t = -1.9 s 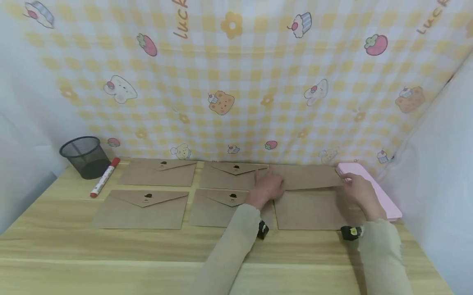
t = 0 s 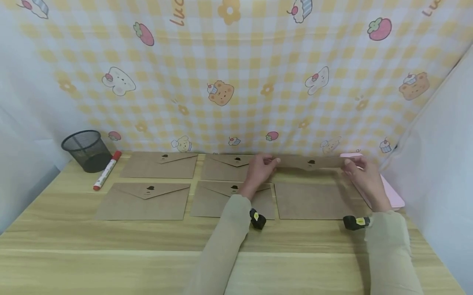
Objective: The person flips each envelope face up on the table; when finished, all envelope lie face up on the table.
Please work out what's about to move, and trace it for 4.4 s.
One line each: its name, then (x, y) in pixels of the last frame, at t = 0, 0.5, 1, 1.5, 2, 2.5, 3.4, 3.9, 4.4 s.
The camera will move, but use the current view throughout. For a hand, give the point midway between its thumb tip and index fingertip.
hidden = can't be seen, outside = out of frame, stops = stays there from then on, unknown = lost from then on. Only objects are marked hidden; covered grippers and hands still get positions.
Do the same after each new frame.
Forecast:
brown paper envelope: (310, 163) (314, 158) (311, 156) (303, 155) (307, 156) (307, 156) (308, 170) stops
left hand: (276, 159) (276, 158) (273, 149) (267, 147) (269, 154) (274, 166) (280, 172) (279, 173) (279, 176)
right hand: (345, 161) (358, 153) (348, 155) (340, 158) (345, 160) (339, 161) (336, 172) (335, 175) (332, 174)

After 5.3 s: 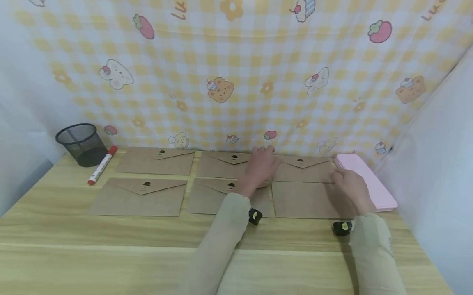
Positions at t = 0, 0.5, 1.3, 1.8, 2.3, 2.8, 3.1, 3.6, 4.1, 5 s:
brown paper envelope: (310, 200) (310, 200) (311, 202) (311, 195) (316, 190) (318, 187) (315, 189) (318, 193) (315, 200) (310, 202)
left hand: (277, 156) (289, 196) (278, 216) (280, 207) (285, 188) (276, 186) (269, 184) (278, 203) (282, 208) (281, 212)
right hand: (331, 171) (337, 192) (343, 216) (344, 209) (354, 197) (354, 194) (353, 196) (349, 196) (342, 210) (336, 207)

